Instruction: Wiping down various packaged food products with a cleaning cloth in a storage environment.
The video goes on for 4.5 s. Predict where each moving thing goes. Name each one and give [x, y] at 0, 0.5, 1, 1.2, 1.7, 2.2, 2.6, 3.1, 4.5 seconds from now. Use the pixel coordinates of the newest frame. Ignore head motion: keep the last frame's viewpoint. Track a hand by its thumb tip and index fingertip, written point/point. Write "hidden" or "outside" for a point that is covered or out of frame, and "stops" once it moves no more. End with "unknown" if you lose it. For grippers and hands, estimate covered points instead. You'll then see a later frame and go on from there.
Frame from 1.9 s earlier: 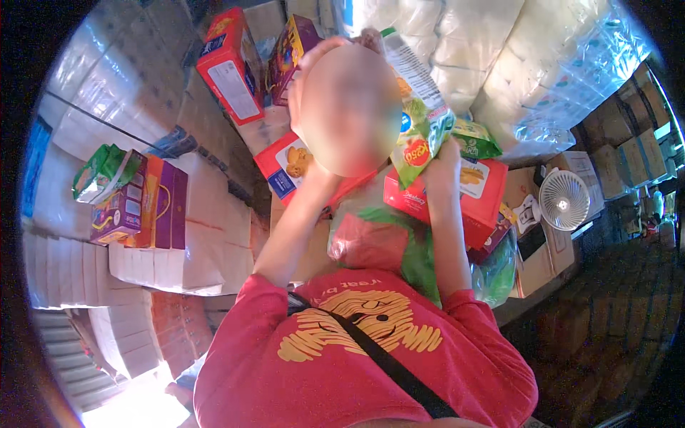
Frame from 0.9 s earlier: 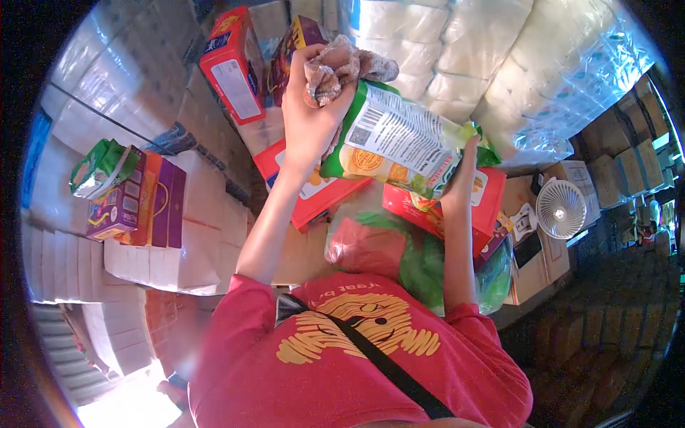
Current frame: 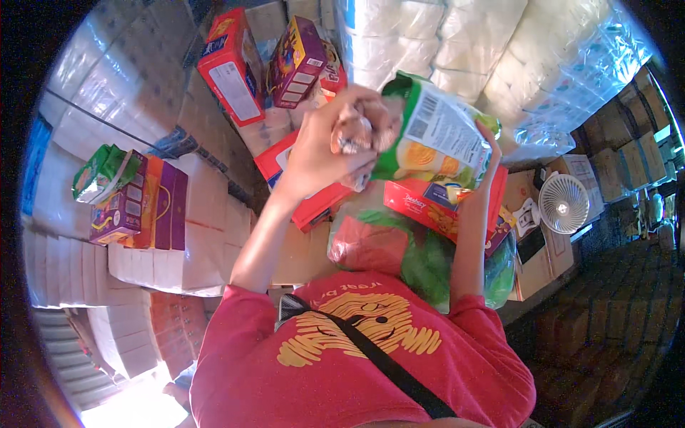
green biscuit bag: [437, 137] [445, 136] [437, 143] [423, 150] [438, 114] [415, 94] [408, 104] [383, 101] [403, 145]
brownish cleaning cloth: [362, 134] [361, 158] [346, 186] [338, 131] [312, 145] [403, 145] [342, 122] [333, 128] [330, 95]
left hand: [365, 148]/[371, 102] [361, 175]/[377, 131] [346, 188]/[367, 155] [343, 137]/[353, 98] [309, 148]/[324, 106] [397, 170]/[411, 141] [361, 112]/[315, 94] [347, 110]/[333, 94] [352, 91]/[321, 74]
right hand: [479, 124]/[466, 119] [488, 118]/[474, 114] [482, 116]/[466, 113] [470, 119]/[457, 117] [489, 123]/[475, 111] [479, 129]/[461, 110] [459, 120]/[440, 104] [429, 131]/[437, 116] [443, 132]/[428, 131]

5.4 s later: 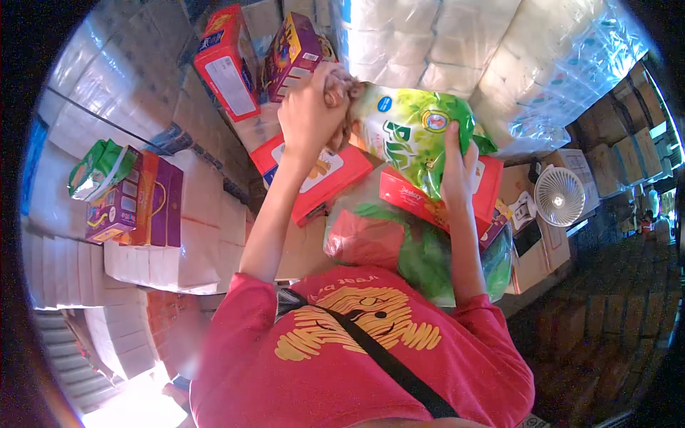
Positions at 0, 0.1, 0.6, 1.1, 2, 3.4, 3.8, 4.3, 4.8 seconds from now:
green biscuit bag: [410, 133] [412, 128] [406, 125] [407, 112] [379, 100] [412, 105] [404, 104] [399, 104] [405, 106]
brownish cleaning cloth: [340, 96] [348, 94] [363, 91] [348, 91] [403, 142] [346, 85] [330, 89] [324, 91] [316, 101]
left hand: [347, 91]/[342, 70] [361, 96]/[351, 74] [366, 91]/[365, 65] [357, 102]/[356, 80] [389, 150]/[410, 141] [367, 101]/[348, 72] [347, 105]/[328, 83] [339, 105]/[323, 84] [326, 105]/[309, 88]
right hand: [453, 121]/[434, 125] [448, 117]/[428, 120] [441, 109]/[421, 105] [459, 106]/[440, 97] [453, 117]/[435, 110] [442, 132]/[431, 120] [440, 133]/[428, 122] [446, 134]/[434, 120] [462, 136]/[449, 124]

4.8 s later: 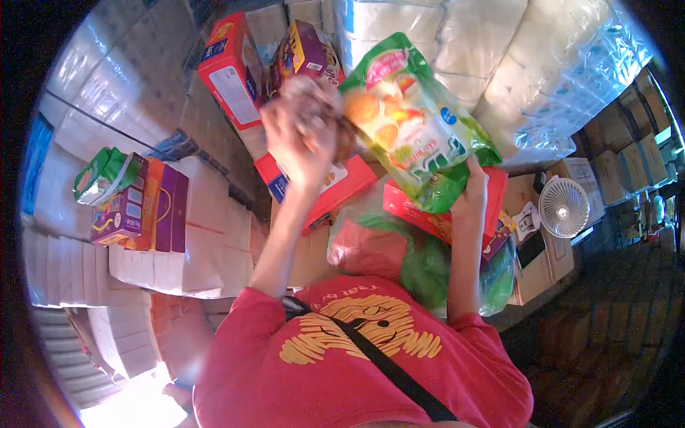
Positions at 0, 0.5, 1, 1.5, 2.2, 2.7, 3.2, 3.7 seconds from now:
green biscuit bag: [407, 120] [433, 154] [419, 144] [356, 135] [344, 145] [327, 155] [334, 162] [334, 162]
brownish cleaning cloth: [316, 116] [346, 154] [316, 161] [394, 171] [317, 157] [289, 154] [322, 173] [324, 170]
left hand: [326, 120]/[309, 103] [348, 170]/[364, 138] [318, 165]/[331, 142] [399, 196]/[412, 176] [325, 168]/[310, 146] [296, 155]/[280, 138] [329, 176]/[319, 153] [330, 177]/[321, 153]
right hand: [465, 148]/[452, 137] [478, 153]/[465, 146] [483, 150]/[470, 142] [436, 151]/[422, 147] [388, 138]/[375, 136] [352, 126]/[345, 133] [412, 149]/[407, 140] [501, 150]/[504, 149]

